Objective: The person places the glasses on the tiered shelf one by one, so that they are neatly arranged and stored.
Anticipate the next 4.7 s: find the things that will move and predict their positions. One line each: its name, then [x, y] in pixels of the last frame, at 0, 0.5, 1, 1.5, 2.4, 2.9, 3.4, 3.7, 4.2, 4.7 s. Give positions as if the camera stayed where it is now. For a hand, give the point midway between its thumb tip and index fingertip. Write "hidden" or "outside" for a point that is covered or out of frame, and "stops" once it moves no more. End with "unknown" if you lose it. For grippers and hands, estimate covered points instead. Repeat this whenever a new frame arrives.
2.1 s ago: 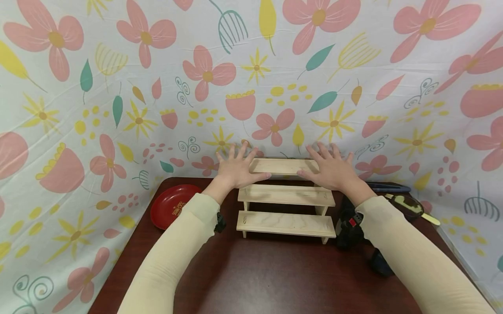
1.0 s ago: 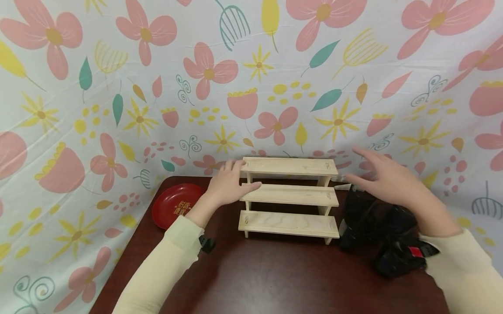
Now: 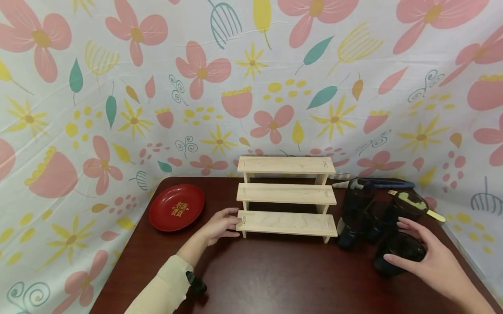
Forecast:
tall blue-gray glass: [398, 254] [399, 254] [400, 254] [395, 256] [386, 222] [340, 192] [296, 161] [278, 152] [263, 148] [259, 147]
right hand: [400, 233] [407, 242] [409, 247] [403, 247] [391, 218] [348, 186] [304, 154] [285, 144] [268, 139] [266, 138]

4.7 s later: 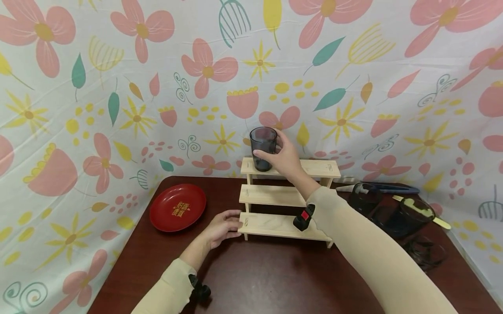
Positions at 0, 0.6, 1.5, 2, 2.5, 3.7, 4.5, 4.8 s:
tall blue-gray glass: [359, 236] [359, 236] [359, 236] [359, 236] [362, 234] [364, 236] [365, 197] [352, 175]
right hand: [271, 139] [292, 153] [367, 208] [371, 223] [370, 226] [371, 231] [372, 196] [359, 175]

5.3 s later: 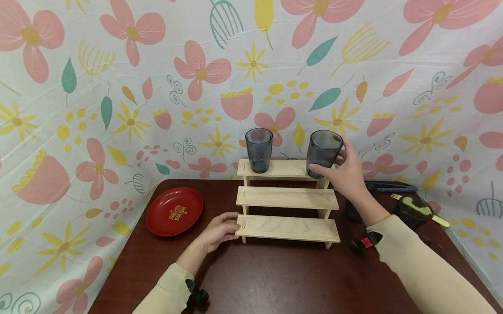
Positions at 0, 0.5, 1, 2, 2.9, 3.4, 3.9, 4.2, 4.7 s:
right hand: [331, 150] [324, 146] [326, 146] [378, 179] [397, 212] [399, 216] [391, 215] [387, 220] [385, 223]

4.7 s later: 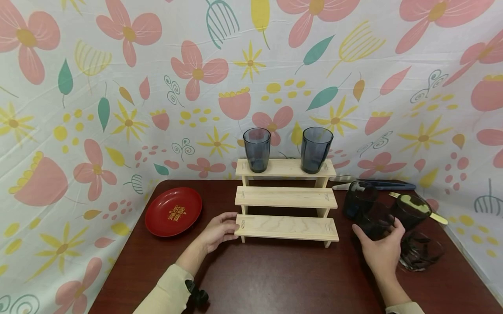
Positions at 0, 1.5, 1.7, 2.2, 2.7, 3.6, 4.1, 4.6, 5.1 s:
medium smoky gray glass: [375, 222] [331, 197] [311, 191] [277, 179] [261, 180] [257, 182] stops
right hand: [384, 221] [338, 195] [319, 190] [285, 180] [270, 178] [285, 186] [344, 189] [371, 190] [370, 194]

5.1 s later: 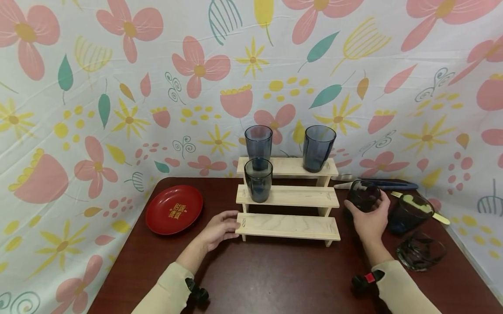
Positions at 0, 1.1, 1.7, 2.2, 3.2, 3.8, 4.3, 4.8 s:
medium smoky gray glass: [363, 196] [357, 179] [327, 182] [317, 182] stops
right hand: [372, 194] [365, 178] [336, 178] [327, 177] [351, 188] [406, 215] [427, 234] [434, 244]

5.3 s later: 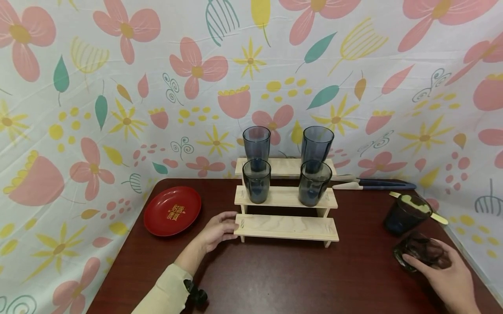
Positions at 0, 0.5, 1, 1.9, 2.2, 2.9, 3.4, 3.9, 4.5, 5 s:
short textured smoky glass: [420, 253] [403, 247] [363, 238] [283, 223] [269, 221] [260, 219] stops
right hand: [429, 244] [414, 239] [372, 234] [290, 222] [275, 220] [268, 217] [271, 216] [291, 225] [370, 229] [427, 224]

